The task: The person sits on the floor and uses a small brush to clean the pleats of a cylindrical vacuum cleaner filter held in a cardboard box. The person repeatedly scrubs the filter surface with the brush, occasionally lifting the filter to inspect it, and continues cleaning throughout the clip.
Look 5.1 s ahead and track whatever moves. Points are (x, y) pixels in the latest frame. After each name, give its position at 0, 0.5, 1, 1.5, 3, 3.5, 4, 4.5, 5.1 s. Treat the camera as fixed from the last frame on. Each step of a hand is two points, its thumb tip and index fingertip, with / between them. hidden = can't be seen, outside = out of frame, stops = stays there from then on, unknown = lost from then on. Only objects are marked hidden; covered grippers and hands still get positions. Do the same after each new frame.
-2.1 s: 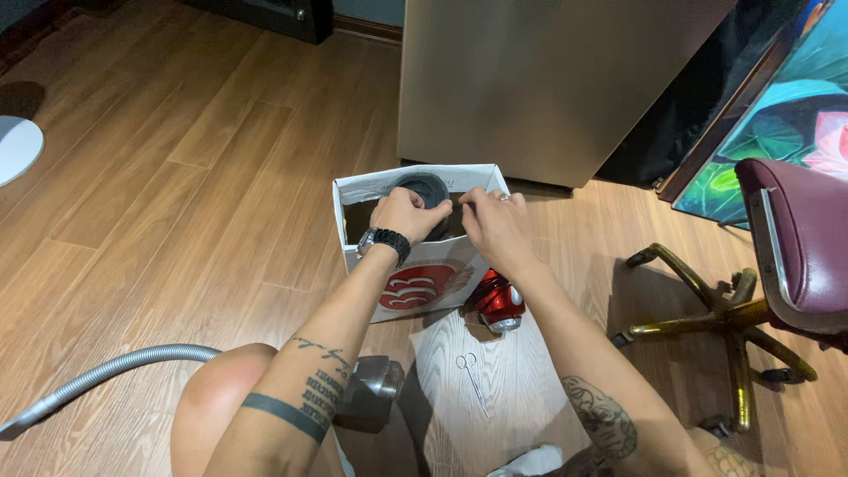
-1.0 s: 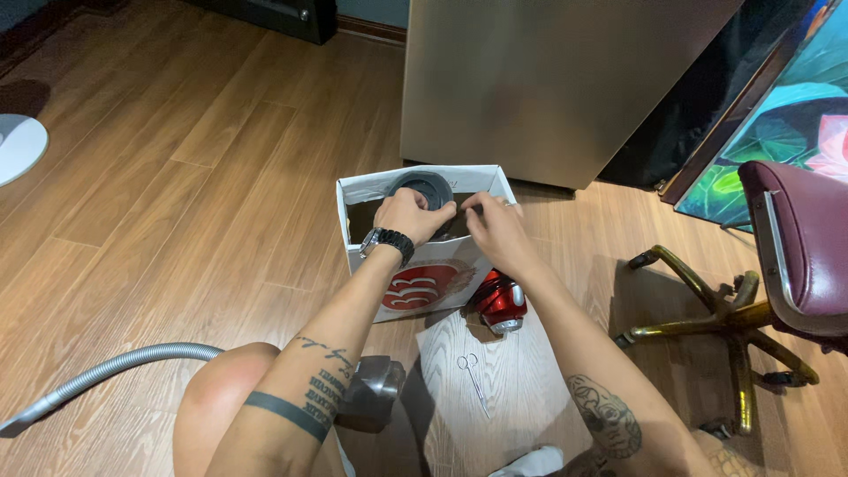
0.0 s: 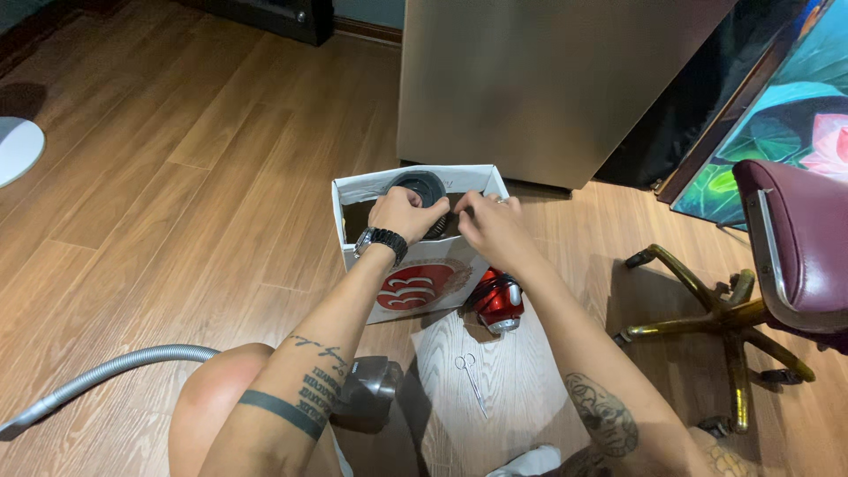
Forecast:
right hand: (460, 216)/(458, 216) (461, 216)/(461, 215) (468, 205)/(461, 203) (468, 202)/(464, 199) (459, 203)/(461, 201) (452, 214)/(451, 212) (452, 210)/(457, 212) (460, 207)/(462, 211) (466, 209)/(468, 211)

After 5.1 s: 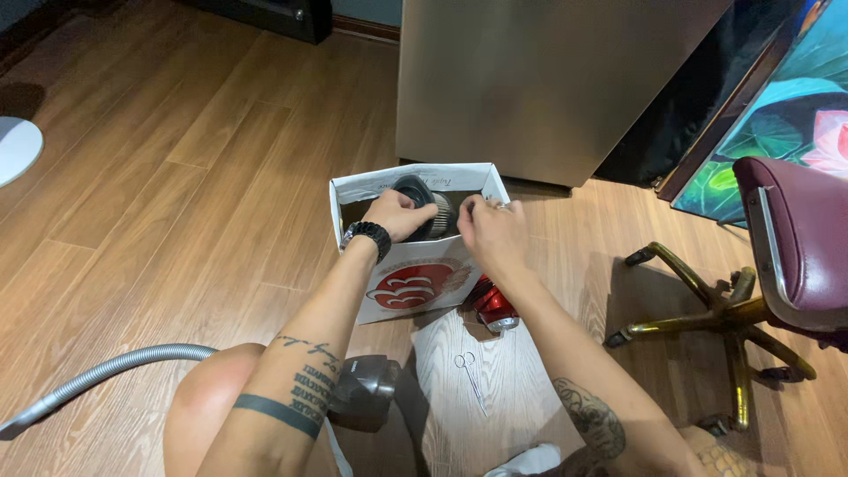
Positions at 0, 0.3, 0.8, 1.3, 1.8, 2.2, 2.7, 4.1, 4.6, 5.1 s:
small black cleaning brush: (465, 208) (457, 204) (461, 196) (462, 203) (472, 204) (473, 200) (479, 197) (469, 199) (473, 194) (481, 198)
left hand: (436, 208)/(411, 221) (438, 210)/(415, 227) (441, 209)/(421, 226) (439, 209)/(423, 229) (437, 204)/(423, 221) (436, 203)/(423, 221) (439, 206)/(421, 223) (455, 219)/(424, 219) (439, 220)/(424, 226) (439, 218)/(421, 229)
right hand: (465, 208)/(467, 210) (451, 203)/(450, 203) (460, 192)/(454, 195) (456, 200)/(453, 203) (466, 207)/(466, 207) (470, 204)/(468, 204) (472, 199)/(473, 199) (468, 198)/(468, 194) (469, 192)/(469, 192) (475, 199)/(478, 200)

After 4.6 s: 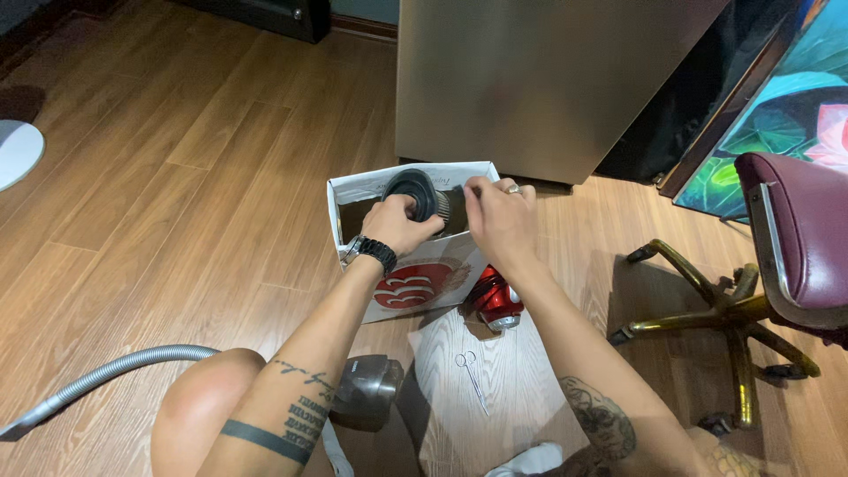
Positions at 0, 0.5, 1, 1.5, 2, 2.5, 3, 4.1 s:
small black cleaning brush: (472, 193) (481, 197) (490, 195) (482, 194) (483, 197) (489, 199) (475, 203) (471, 202)
left hand: (438, 219)/(423, 226) (438, 217)/(420, 228) (434, 207)/(418, 220) stops

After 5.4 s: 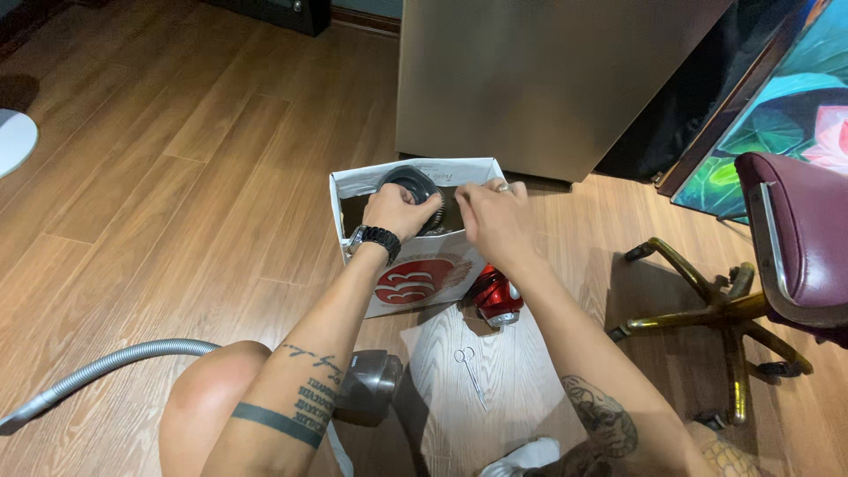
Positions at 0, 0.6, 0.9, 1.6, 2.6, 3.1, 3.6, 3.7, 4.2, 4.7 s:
left hand: (438, 197)/(417, 220) (440, 205)/(416, 215) (446, 213)/(423, 211) (437, 184)/(419, 212) (435, 192)/(422, 214) (434, 192)/(419, 214) (429, 191)/(415, 216) (430, 191)/(415, 216) (431, 191)/(417, 213) (435, 202)/(418, 216)
right hand: (458, 200)/(459, 197) (460, 199)/(459, 202) (474, 181)/(465, 187) (463, 196)/(462, 195) (469, 186)/(463, 190) (454, 198)/(453, 197) (454, 207)/(453, 203) (455, 201)/(453, 197) stops

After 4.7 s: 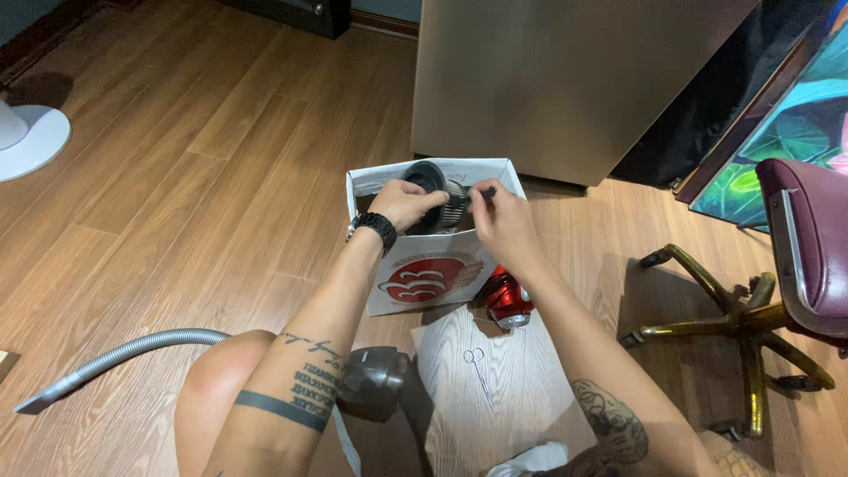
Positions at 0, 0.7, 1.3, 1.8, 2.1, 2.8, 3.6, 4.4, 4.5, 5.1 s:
right hand: (470, 195)/(466, 198) (467, 197)/(462, 198) (472, 198)/(466, 199) (468, 194)/(466, 197) (481, 185)/(479, 188) (470, 199)/(470, 197) (476, 203)/(470, 200) (473, 214)/(469, 205) (468, 219)/(463, 209) (475, 210)/(470, 209)

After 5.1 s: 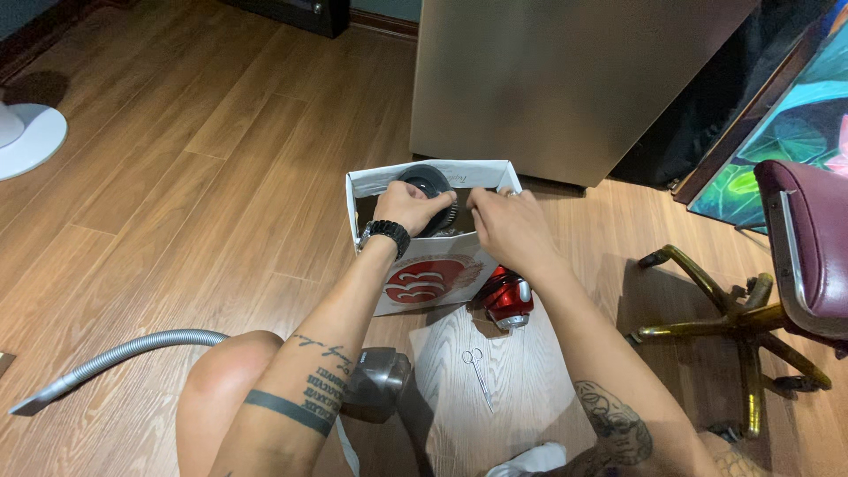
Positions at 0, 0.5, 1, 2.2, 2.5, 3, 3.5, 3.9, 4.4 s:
small black cleaning brush: (470, 207) (471, 197) (467, 201) (494, 192) (484, 203) (480, 207) (463, 200) (467, 208) (461, 202)
right hand: (475, 210)/(470, 209) (471, 204)/(469, 200) (466, 209)/(462, 200) (486, 196)/(487, 191) (480, 204)/(478, 202) (482, 209)/(478, 208) (472, 206)/(468, 203) (470, 212)/(468, 210) (468, 212)/(469, 214)

